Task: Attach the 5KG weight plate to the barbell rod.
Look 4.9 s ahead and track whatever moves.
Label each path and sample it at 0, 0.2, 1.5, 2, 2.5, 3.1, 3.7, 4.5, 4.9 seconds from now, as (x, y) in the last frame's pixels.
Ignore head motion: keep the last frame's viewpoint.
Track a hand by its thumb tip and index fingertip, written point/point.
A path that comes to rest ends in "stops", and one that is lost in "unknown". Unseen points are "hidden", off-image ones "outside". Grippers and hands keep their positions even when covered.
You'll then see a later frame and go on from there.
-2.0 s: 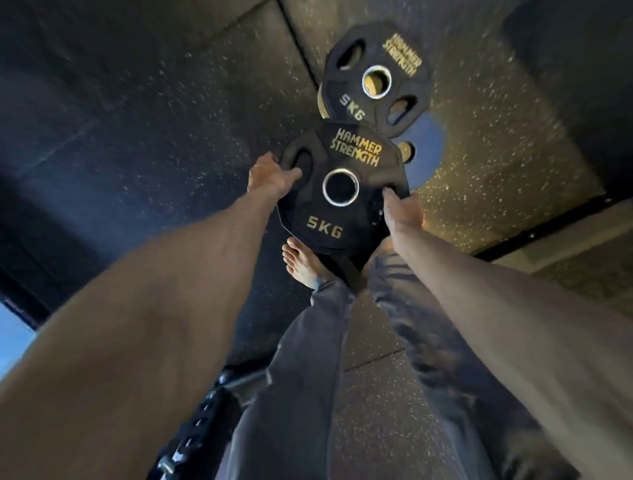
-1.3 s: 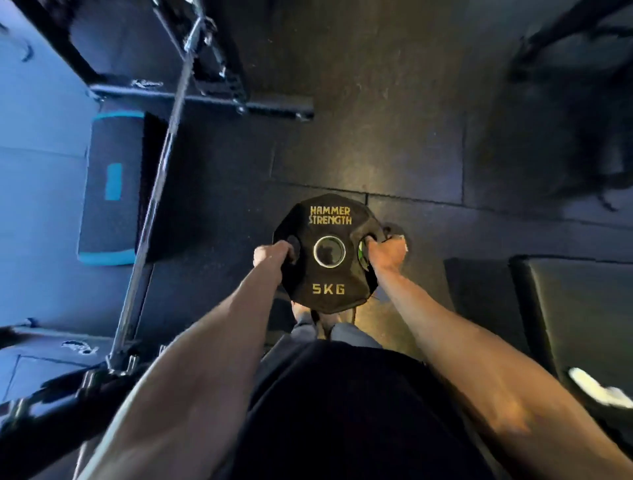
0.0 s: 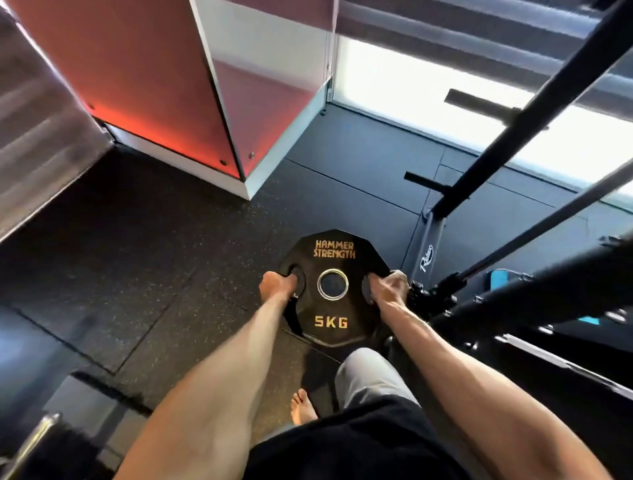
black 5KG weight plate: (332, 285) (311, 247) (379, 78) (425, 84) (448, 103) (447, 102) (477, 43) outside outside
left hand: (296, 273)/(281, 283) (271, 241)/(261, 246) (372, 48)/(371, 55) (426, 61)/(426, 66) (454, 84)/(455, 92) (457, 83)/(459, 86) (485, 15)/(485, 13) outside outside
right hand: (368, 276)/(373, 283) (341, 233)/(349, 240) (394, 71)/(398, 73) (438, 75)/(438, 81) (455, 95)/(459, 96) (451, 99)/(455, 100) (478, 39)/(480, 34) outside outside

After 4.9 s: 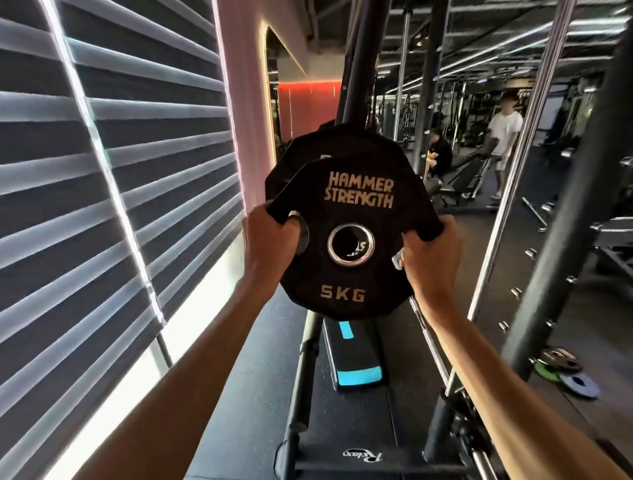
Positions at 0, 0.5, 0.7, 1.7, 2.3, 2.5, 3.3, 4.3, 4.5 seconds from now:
black 5KG weight plate: (351, 242) (343, 236) (342, 223) (336, 216) hidden hidden hidden hidden hidden
left hand: (289, 219)/(292, 225) (292, 223)/(294, 223) (296, 214)/(298, 213) (354, 306)/(350, 310) (547, 455)/(545, 467) (600, 465)/(590, 473) outside (593, 291)/(591, 297) (590, 288)/(593, 290)
right hand: (407, 228)/(419, 227) (392, 221)/(401, 219) (388, 213)/(395, 205) (415, 315)/(421, 313) outside outside outside (615, 299)/(616, 304) (608, 298)/(608, 302)

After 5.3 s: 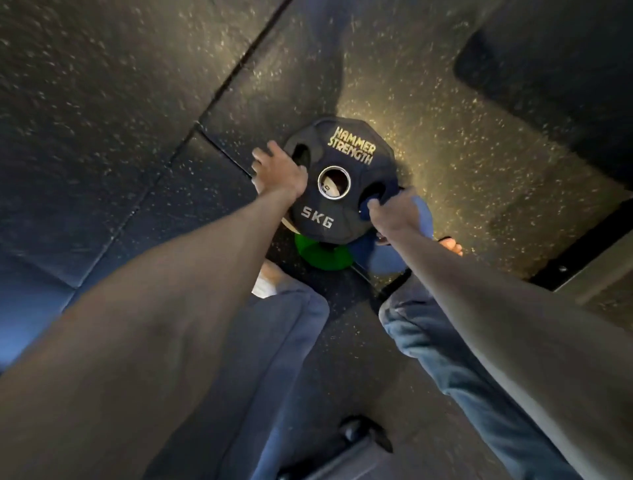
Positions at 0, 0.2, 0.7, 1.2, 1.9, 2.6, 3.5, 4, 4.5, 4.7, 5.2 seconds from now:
black 5KG weight plate: (334, 182) (334, 182) (314, 206) hidden outside outside outside outside outside outside hidden
left hand: (302, 167)/(270, 148) (295, 171)/(275, 150) (240, 221)/(206, 201) unknown
right hand: (373, 198)/(409, 192) (377, 196)/(414, 183) (415, 197)/(455, 149) unknown

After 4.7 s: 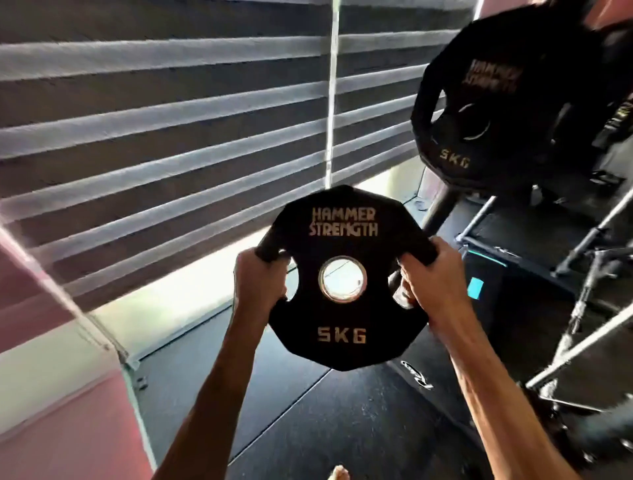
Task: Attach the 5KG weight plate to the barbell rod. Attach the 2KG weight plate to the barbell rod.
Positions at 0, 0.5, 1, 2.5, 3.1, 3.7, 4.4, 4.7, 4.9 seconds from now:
black 5KG weight plate: (342, 279) (414, 187) (459, 150) (465, 134) hidden hidden hidden hidden hidden
left hand: (284, 260)/(283, 270) (367, 154)/(365, 161) (406, 114)/(405, 118) (451, 234)/(451, 235) outside outside outside outside outside
right hand: (398, 255)/(409, 257) (463, 165)/(470, 165) (506, 132)/(513, 135) (497, 259)/(497, 264) outside outside outside outside outside

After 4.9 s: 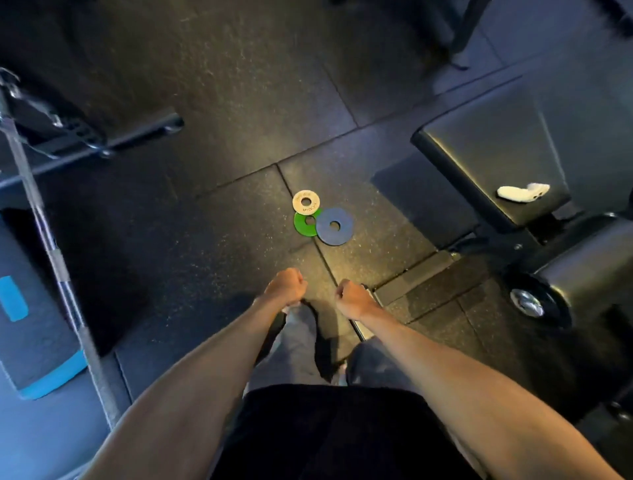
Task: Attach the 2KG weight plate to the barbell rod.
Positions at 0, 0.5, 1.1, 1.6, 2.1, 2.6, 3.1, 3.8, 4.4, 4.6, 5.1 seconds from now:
blue Rogue 2KG weight plate: (334, 226) (334, 226) (334, 224) (324, 217) (280, 234) (248, 434) outside outside outside outside outside
left hand: (300, 282)/(301, 287) (304, 230)/(306, 234) (322, 231)/(318, 242) (319, 208)/(313, 218) (252, 257)/(264, 272) (228, 456)/(242, 455) outside outside outside outside outside
right hand: (338, 291)/(340, 298) (326, 241)/(328, 242) (330, 244)/(335, 231) (323, 223)/(329, 224) (279, 230)/(281, 235) (251, 412)/(253, 402) outside outside outside outside outside

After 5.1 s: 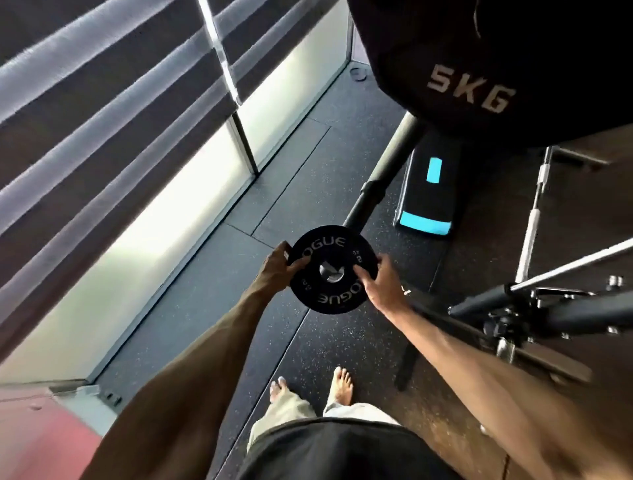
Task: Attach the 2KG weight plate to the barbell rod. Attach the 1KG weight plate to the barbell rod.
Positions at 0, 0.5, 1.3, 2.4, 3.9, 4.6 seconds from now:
blue Rogue 2KG weight plate: (331, 269) (324, 253) (361, 200) (396, 234) hidden hidden
left hand: (309, 259)/(294, 259) (310, 248)/(300, 242) (344, 184)/(342, 178) outside/(519, 467) outside outside
right hand: (353, 268)/(368, 263) (352, 271)/(369, 268) (386, 227)/(391, 240) outside outside outside

